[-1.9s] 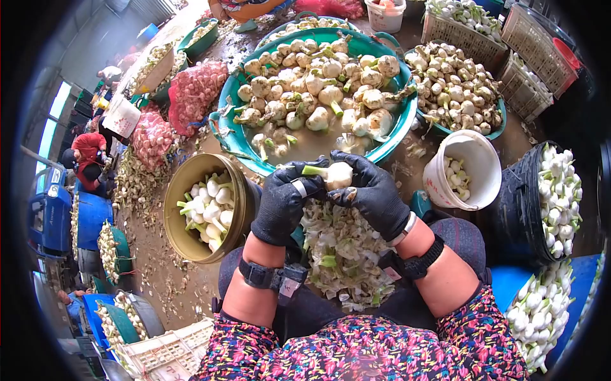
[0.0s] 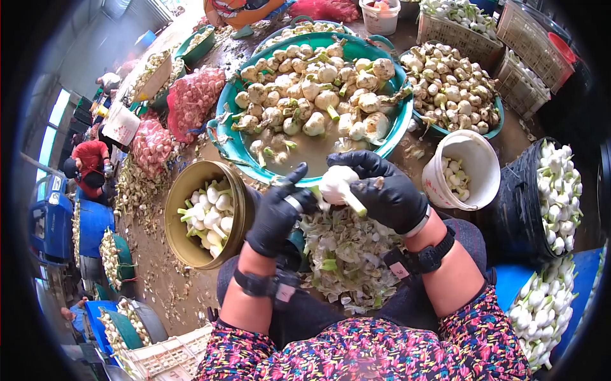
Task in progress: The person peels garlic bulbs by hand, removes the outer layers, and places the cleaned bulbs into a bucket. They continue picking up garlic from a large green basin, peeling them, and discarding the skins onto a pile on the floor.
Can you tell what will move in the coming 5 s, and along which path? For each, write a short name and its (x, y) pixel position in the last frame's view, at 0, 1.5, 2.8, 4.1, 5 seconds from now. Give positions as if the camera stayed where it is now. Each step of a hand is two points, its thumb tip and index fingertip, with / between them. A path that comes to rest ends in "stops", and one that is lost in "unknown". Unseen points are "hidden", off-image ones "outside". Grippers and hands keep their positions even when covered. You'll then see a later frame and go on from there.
large garlic bulb with green stem: (338, 184) (334, 203) (327, 193) hidden hidden
small garlic bulb with pale green stem: (281, 157) (281, 157) (281, 157) (281, 157) (326, 183)
left hand: (303, 194)/(305, 172) (312, 203)/(335, 174) (305, 196)/(329, 170) (253, 170)/(257, 159) (313, 181)/(319, 179)
right hand: (354, 187)/(336, 161) (355, 193)/(350, 190) (372, 165)/(374, 164) (351, 202)/(341, 196) (326, 201)/(324, 169)

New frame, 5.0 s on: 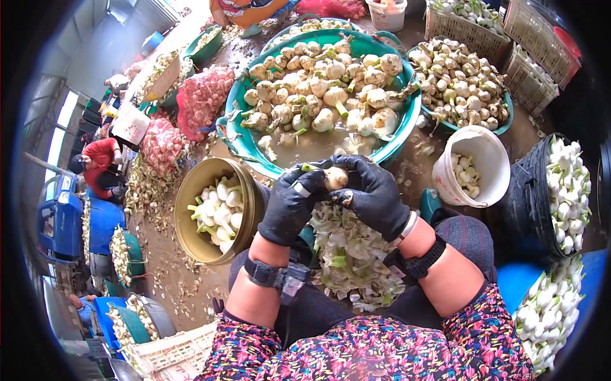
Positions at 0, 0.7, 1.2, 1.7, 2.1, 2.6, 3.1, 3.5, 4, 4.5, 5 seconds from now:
small garlic bulb with pale green stem: (334, 178) (347, 178) (347, 192) (333, 182) (350, 188) hidden hidden hidden hidden hidden hidden
small brownish garlic bulb with stem: (285, 140) (285, 140) (285, 140) (285, 140) (285, 140) (313, 157) (342, 175) (350, 171) (349, 180) (352, 188) (333, 177)
left hand: (320, 176)/(327, 174) (331, 185)/(337, 175) (330, 185)/(333, 167) (314, 179)/(322, 175) (328, 188)/(332, 182) (295, 144)/(290, 139) (323, 182)/(335, 169) (330, 177)/(334, 171) (329, 182)/(337, 173) (330, 192)/(337, 173) (315, 175)/(325, 162)
right hand: (334, 196)/(332, 164) (347, 174)/(343, 156) (353, 163)/(336, 186) (360, 175)/(349, 172) (349, 201)/(344, 167) (399, 160)/(406, 147) (335, 195)/(340, 152) (345, 185)/(344, 155) (353, 171)/(341, 163) (356, 176)/(341, 180) (359, 207)/(352, 195)

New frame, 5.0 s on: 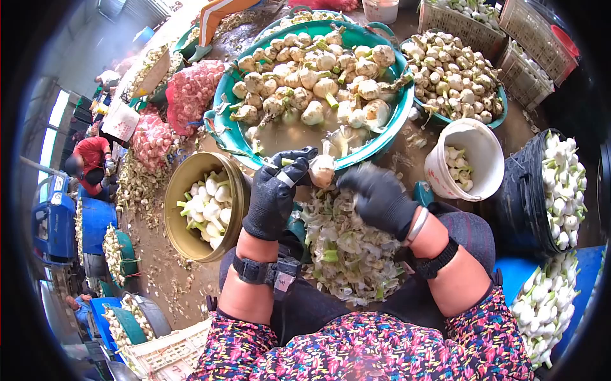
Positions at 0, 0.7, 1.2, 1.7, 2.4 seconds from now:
small brownish garlic bulb with stem: (322, 170) (330, 176) (336, 181) (319, 163) hidden
left hand: (304, 169)/(314, 155) (315, 171)/(321, 163) (321, 172)/(328, 164) (301, 169)/(307, 159) (347, 142)/(353, 138)
right hand: (350, 201)/(342, 188) (347, 193)/(347, 186) (344, 182)/(339, 164) (353, 202)/(340, 169) (436, 117)/(443, 109)

